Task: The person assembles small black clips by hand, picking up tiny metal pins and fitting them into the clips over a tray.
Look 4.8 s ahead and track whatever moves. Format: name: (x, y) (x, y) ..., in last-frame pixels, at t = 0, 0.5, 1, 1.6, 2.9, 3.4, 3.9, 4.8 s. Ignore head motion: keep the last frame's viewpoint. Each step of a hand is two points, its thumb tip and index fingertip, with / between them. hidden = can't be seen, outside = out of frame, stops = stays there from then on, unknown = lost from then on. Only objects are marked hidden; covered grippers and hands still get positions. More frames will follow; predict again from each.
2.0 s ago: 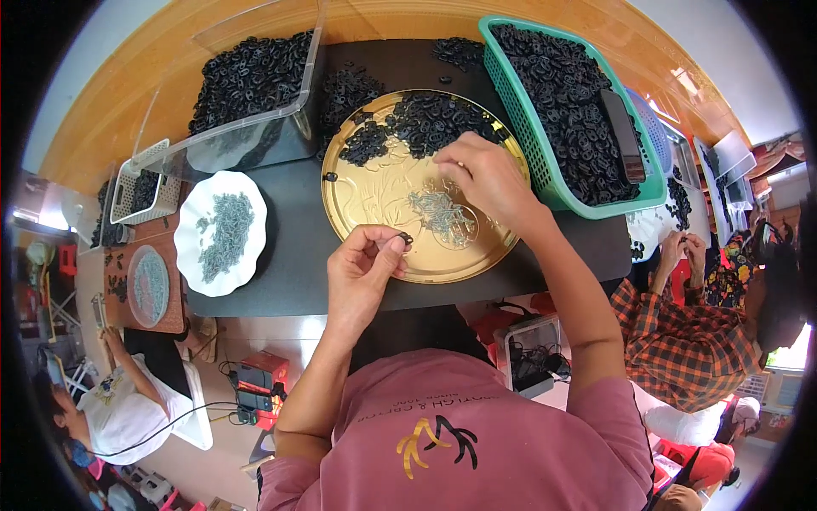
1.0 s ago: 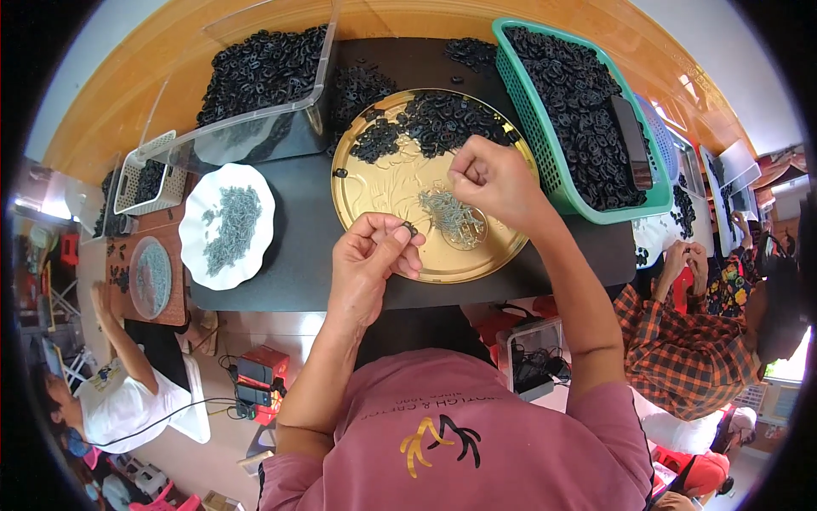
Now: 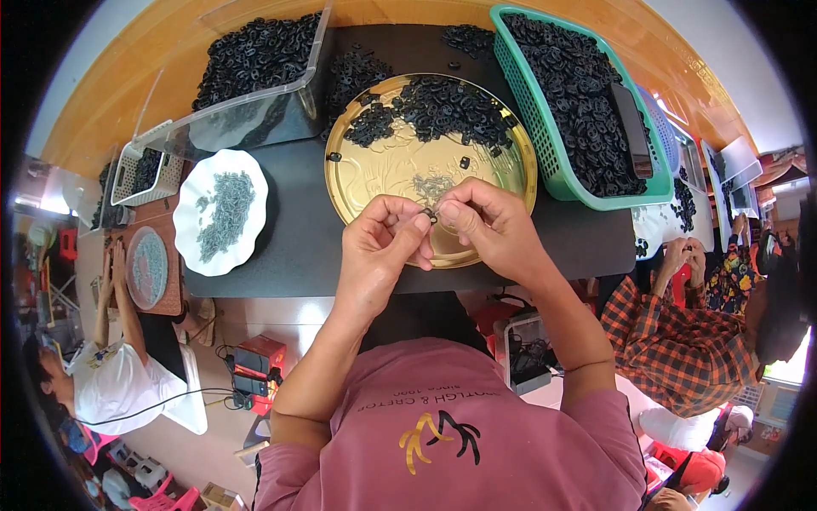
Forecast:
small black clip half: (430, 216) (431, 216) (434, 217) (436, 212) (444, 217) (446, 230) (446, 244) (405, 243)
tiny metal pin: (437, 210) (439, 210) (439, 211) (439, 209) (451, 212) (449, 227) (450, 242) hidden
left hand: (421, 218)/(422, 213) (423, 219)/(423, 214) (426, 220)/(426, 214) (433, 217)/(432, 213) (437, 217)/(438, 218) (442, 234)/(441, 232) (441, 249)/(439, 247) (398, 246)/(399, 241)
right hand: (447, 210)/(444, 212) (450, 212)/(452, 211) (449, 212)/(453, 211) (449, 212)/(452, 212) (460, 218)/(459, 218) (462, 231)/(466, 229) (468, 241)/(467, 242) (445, 143)/(440, 136)

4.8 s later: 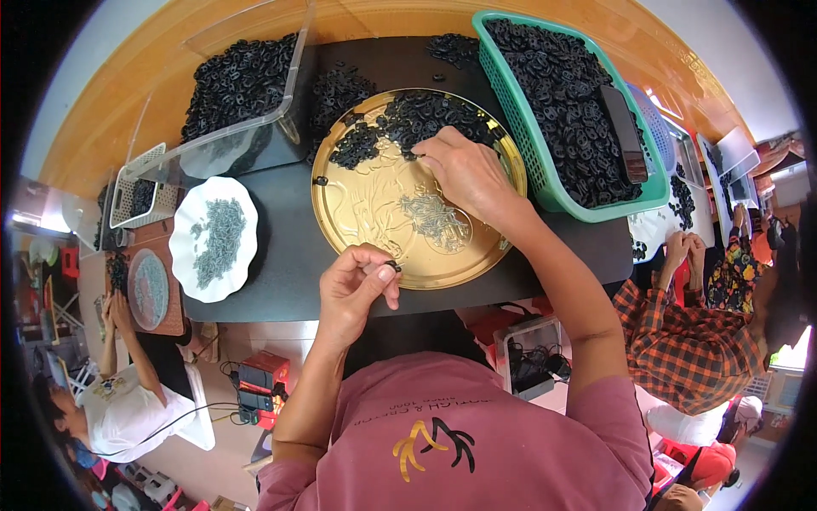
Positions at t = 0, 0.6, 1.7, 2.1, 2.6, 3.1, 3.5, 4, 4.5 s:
small black clip half: hidden (406, 163) (450, 180) stops
right hand: (431, 160)/(426, 153) (420, 159)/(415, 155) (468, 180)/(465, 175) (483, 186)/(481, 177) (490, 180)/(491, 157) (494, 206)/(494, 182) (486, 194)/(486, 168) (482, 176)/(485, 158) (477, 179)/(476, 169)

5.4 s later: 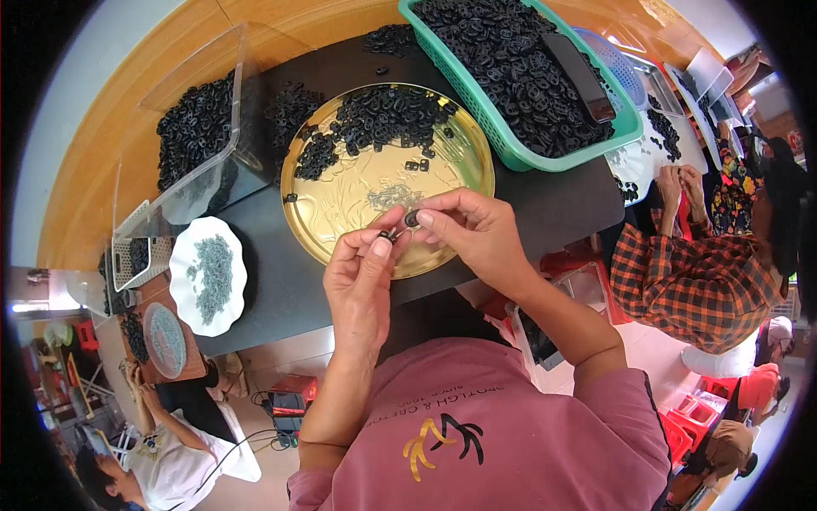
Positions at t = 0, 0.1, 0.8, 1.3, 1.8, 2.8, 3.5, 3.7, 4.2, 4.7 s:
small black clip half: (387, 236) (386, 237) (393, 234) (397, 233) (406, 233) (410, 233) (410, 248) (410, 254) (406, 254) (404, 258)
small black clip half: (412, 218) (418, 211) (413, 218) (419, 212) (420, 216) (413, 225) (411, 243) (410, 249) (406, 251) (404, 255)
left hand: (383, 244)/(382, 235) (381, 243)/(381, 235) (388, 241)/(386, 232) (390, 239)/(391, 232) (398, 239)/(400, 233) (403, 239)/(405, 235) (412, 259)/(400, 241) (421, 266)/(406, 240) stops
right hand: (425, 221)/(419, 208) (430, 216)/(423, 205) (427, 222)/(420, 207) (432, 221)/(422, 207) (434, 227)/(427, 209) (430, 235)/(422, 221) (427, 245)/(420, 234) (424, 248)/(424, 242) (414, 245)/(419, 255) (416, 251)/(422, 263)

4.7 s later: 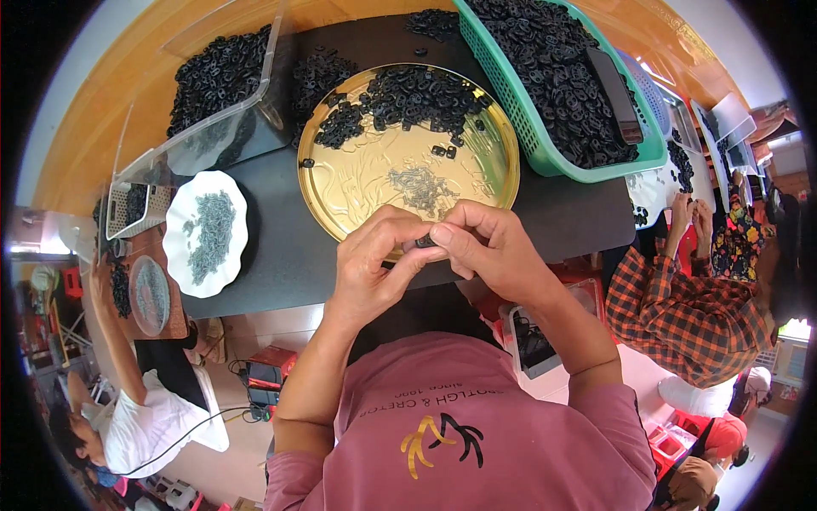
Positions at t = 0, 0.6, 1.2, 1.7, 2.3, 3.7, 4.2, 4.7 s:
small black clip half: (425, 241) (544, 120) hidden hidden hidden hidden hidden hidden
small black clip half: (425, 239) (544, 119) hidden hidden hidden hidden hidden hidden
small black clip half: (438, 151) (438, 151) (438, 151) (438, 147) hidden (394, 271) (391, 262) (407, 244)
left hand: (439, 254)/(430, 226) (393, 240)/(386, 219) (382, 236)/(377, 222) (380, 236)/(377, 223) (421, 265)/(419, 250) (392, 280)/(389, 267) (391, 269)/(392, 255) (402, 250)/(401, 241)
right hand: (440, 237)/(442, 250) (553, 136)/(548, 132) (464, 147)/(462, 140) (445, 146)/(446, 142) (440, 256)/(436, 251) (461, 219)/(461, 213) (460, 211)/(464, 204) (450, 231)/(439, 217)

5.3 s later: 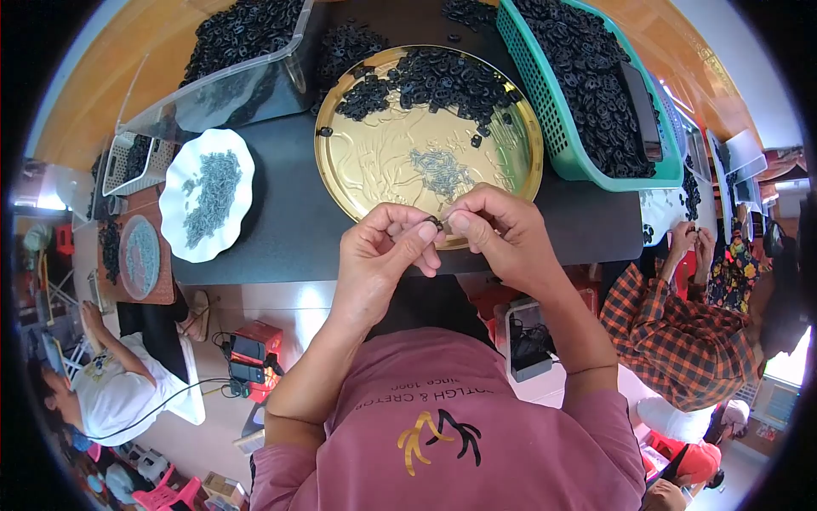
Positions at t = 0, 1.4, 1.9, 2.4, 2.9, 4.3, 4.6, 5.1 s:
small black clip half: (434, 224) (435, 223) (435, 221) (438, 227) (427, 207) (421, 213) (422, 212) (440, 208)
small black clip half: hidden hidden hidden hidden hidden (497, 136) (500, 139) (467, 171)
left hand: (427, 229)/(428, 221) (433, 228)/(434, 224) (427, 223)/(430, 220) (436, 230)/(436, 229) (421, 209)/(423, 205) (415, 215)/(417, 211) (416, 214)/(418, 210) (432, 208)/(437, 203)
right hand: (457, 222)/(453, 222) (452, 224)/(455, 223) (456, 227)/(457, 222) (456, 230)/(457, 230) (468, 177)/(463, 179) (499, 142)/(501, 131) (501, 146)/(508, 140) (479, 168)/(478, 166)

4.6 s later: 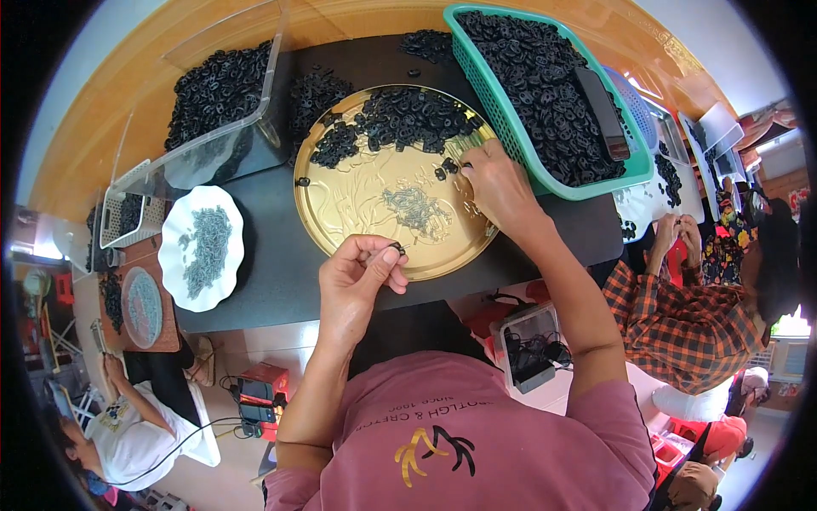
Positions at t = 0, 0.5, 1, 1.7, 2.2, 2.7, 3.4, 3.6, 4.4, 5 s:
small black clip half: (397, 248) (411, 243) (411, 246) (407, 243) (406, 239) (407, 240) (404, 243) (407, 245) (404, 269) (404, 274)
small black clip half: (466, 166) (435, 204) (433, 216) (425, 227) (419, 225) (414, 230) (406, 235) (408, 239) (403, 265) (404, 271)
left hand: (391, 251)/(393, 246) (404, 244)/(409, 238) (405, 248)/(408, 241) (400, 246)/(403, 239) (397, 242)/(400, 239) (401, 244)/(402, 242) (397, 247)/(402, 248) (403, 255)/(402, 246) (419, 282)/(402, 255) (421, 284)/(406, 266)
right hand: (468, 173)/(473, 166) (445, 200)/(444, 198) (446, 226)/(445, 220) (440, 235)/(434, 222) (432, 234)/(428, 218) (428, 239)/(424, 224) (423, 243)/(419, 234) (423, 244)/(420, 236) (414, 262)/(415, 271) (415, 267)/(420, 280)

